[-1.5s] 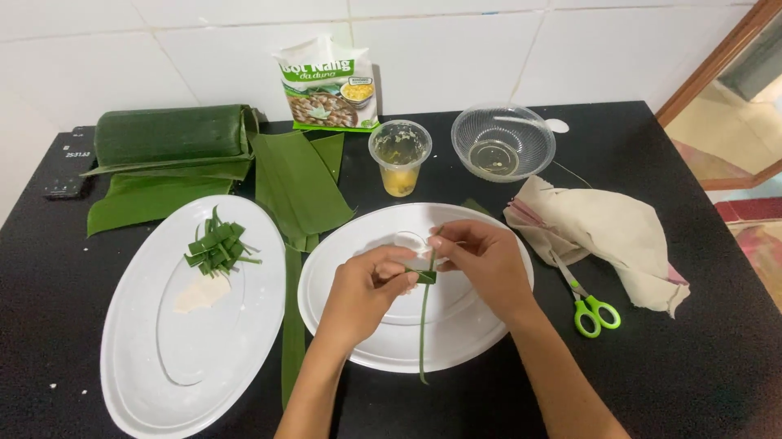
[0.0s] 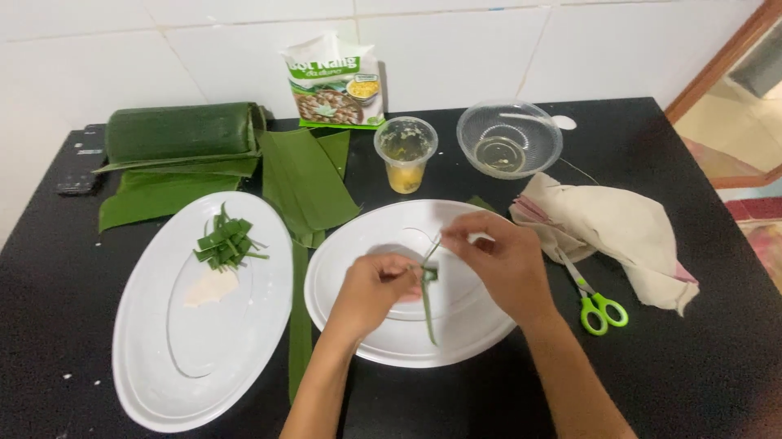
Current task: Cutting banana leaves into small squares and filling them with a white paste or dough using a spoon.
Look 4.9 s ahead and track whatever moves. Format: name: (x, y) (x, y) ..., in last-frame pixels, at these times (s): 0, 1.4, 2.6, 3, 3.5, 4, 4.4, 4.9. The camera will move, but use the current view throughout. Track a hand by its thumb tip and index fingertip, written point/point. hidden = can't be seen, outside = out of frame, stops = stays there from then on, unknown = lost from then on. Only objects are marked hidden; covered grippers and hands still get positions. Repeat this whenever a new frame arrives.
left hand: (427, 279)/(427, 273) (420, 281)/(425, 270) (419, 284)/(421, 282) (427, 286)/(427, 283) (420, 288)/(417, 291) (423, 288)/(421, 292) (422, 294)/(419, 296) (408, 291)/(410, 288)
right hand: (444, 239)/(444, 232) (433, 259)/(432, 249) (425, 289)/(418, 271) (425, 283)/(420, 270) (415, 275)/(410, 270) (420, 265)/(417, 262) (420, 271)/(417, 267) (424, 267)/(427, 264)

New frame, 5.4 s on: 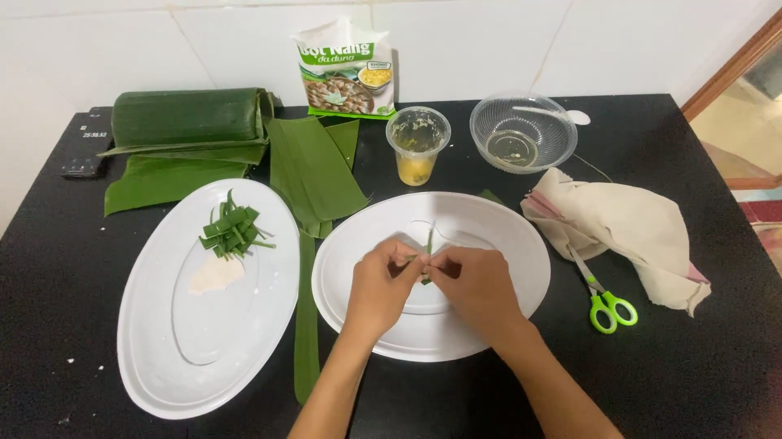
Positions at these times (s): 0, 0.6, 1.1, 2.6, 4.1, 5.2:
left hand: (426, 257)/(424, 265) (422, 265)/(416, 256) (422, 256)/(416, 259) (422, 256)/(414, 259) (419, 260)/(415, 257) (410, 281)/(409, 277)
right hand: (427, 266)/(428, 267) (425, 269)/(431, 249) (428, 270)/(422, 264) (424, 277)/(425, 267) (420, 270)/(423, 258) (423, 275)/(420, 272)

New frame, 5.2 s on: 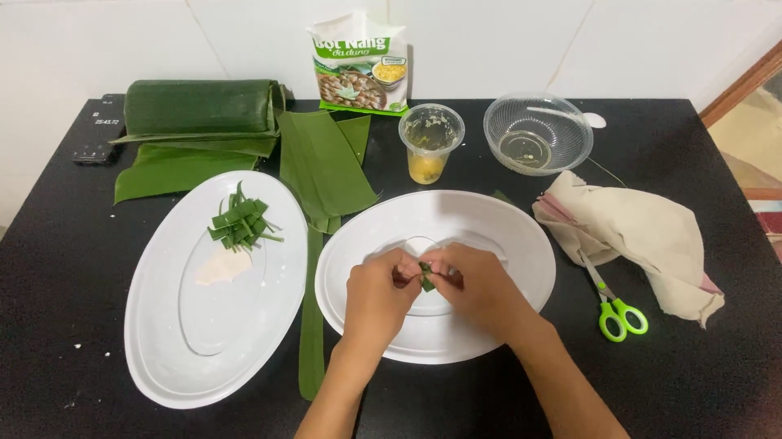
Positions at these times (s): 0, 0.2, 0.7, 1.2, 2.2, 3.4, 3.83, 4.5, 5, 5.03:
small tied banana leaf parcel: (426, 278) (426, 281) (427, 276) (429, 273) (430, 255) (428, 250) (427, 254) (431, 260) (391, 252) (372, 254)
left hand: (417, 281)/(416, 277) (418, 280)/(417, 276) (417, 282)/(418, 278) (417, 283)/(415, 274) (409, 258)/(420, 260) (429, 257)/(403, 239) (429, 260)/(422, 235) (434, 265)/(427, 242) (386, 265)/(362, 239) (367, 269)/(341, 243)
right hand: (430, 275)/(428, 272) (429, 276)/(426, 275) (432, 268)/(420, 252) (435, 258)/(433, 249) (463, 258)/(437, 260) (433, 254)/(428, 258) (430, 283)/(431, 236) (432, 283)/(430, 251) (426, 291)/(434, 267) (427, 290)/(435, 268)

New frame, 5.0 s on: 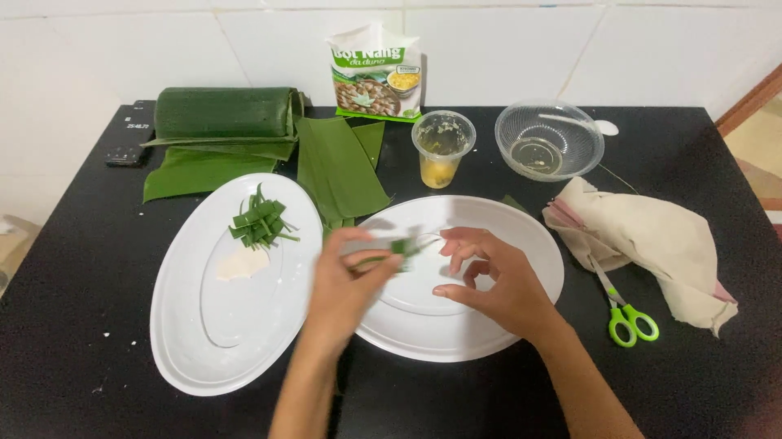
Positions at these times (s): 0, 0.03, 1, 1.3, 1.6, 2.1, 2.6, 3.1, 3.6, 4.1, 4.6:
small tied banana leaf parcel: (402, 252) (384, 254) (232, 328) (223, 330) stops
white plastic spoon: (442, 240) (442, 240) (461, 248) (459, 249) (466, 249) (452, 244) (446, 241) (451, 246) (467, 263) stops
white oval plate: (445, 279) (445, 279) (445, 279) (445, 279) (445, 279) (445, 279) (445, 279) (445, 279) (435, 283) (439, 295) (443, 297)
long cut banana leaf piece: (341, 169) (341, 169) (341, 169) (341, 169) (341, 169) (347, 166) (275, 105) (329, 164) (345, 169) stops
left hand: (397, 264)/(375, 239) (378, 267)/(354, 242) (248, 361)/(237, 325) (242, 353)/(238, 324) (239, 324)/(221, 343) (352, 164)/(308, 129) (262, 101)/(256, 119) (322, 153)/(309, 163) (347, 164)/(302, 148) (331, 161)/(318, 166) (342, 164)/(324, 166)
right hand: (436, 290)/(443, 268) (437, 289)/(444, 268) (470, 256)/(468, 244) (471, 256)/(467, 246) (479, 254)/(476, 244) (463, 268)/(457, 246) (460, 267)/(453, 248) (463, 266)/(456, 252) (526, 254)/(532, 230) (535, 270)/(542, 265) (537, 256)/(540, 257)

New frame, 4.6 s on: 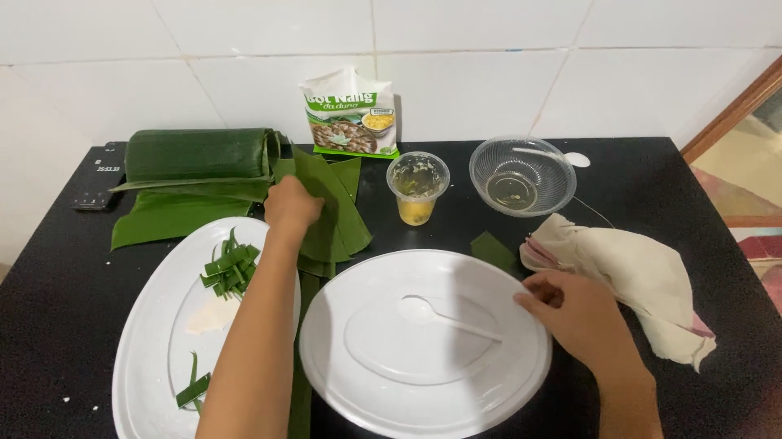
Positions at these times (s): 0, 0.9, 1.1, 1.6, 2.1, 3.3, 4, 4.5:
white plastic spoon: (447, 320) (447, 320) (447, 320) (447, 320) (516, 230) (450, 325) (445, 326) (447, 311)
small banana leaf square: (492, 251) (511, 228) (524, 218) (385, 274) (399, 281) (417, 321) stops
left hand: (322, 201)/(303, 204) (444, 360)/(437, 311) (451, 348)/(434, 296) (380, 272)/(380, 269) (391, 290)/(390, 268) (402, 316)/(400, 309) (401, 316)/(401, 309) (396, 315)/(389, 307)
right hand: (518, 296)/(521, 296) (497, 239)/(510, 249) (514, 229)/(514, 249) (434, 315)/(435, 299) (526, 241)/(519, 230) (454, 322)/(449, 313) (447, 326)/(446, 316) (462, 312)/(455, 291)

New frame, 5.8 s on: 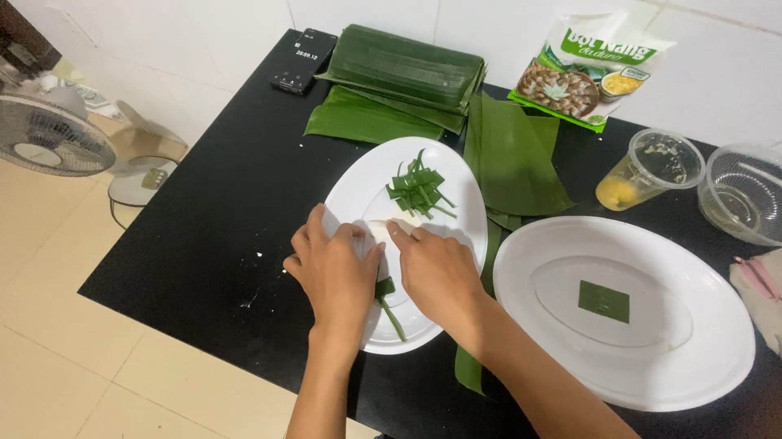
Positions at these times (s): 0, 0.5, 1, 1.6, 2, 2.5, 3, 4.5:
white plastic spoon: (393, 232) (402, 238) (462, 239) (723, 256) (688, 271) (766, 273) stops
small piece of white dough: hidden hidden (380, 228) (381, 232) (444, 223) (667, 261) (679, 291) (668, 290)
left hand: (377, 251)/(358, 240) (373, 244)/(363, 235) (383, 244)/(368, 233) (374, 240)/(368, 233) (451, 236)/(450, 216) (679, 269)/(659, 245) (699, 314)/(672, 265) (688, 310)/(658, 260)
right hand: (412, 249)/(397, 233) (421, 259)/(406, 238) (460, 263)/(444, 241) (702, 269)/(690, 246) (667, 275)/(661, 267) (696, 285)/(703, 264) (676, 302)/(680, 286) (670, 301)/(672, 284)

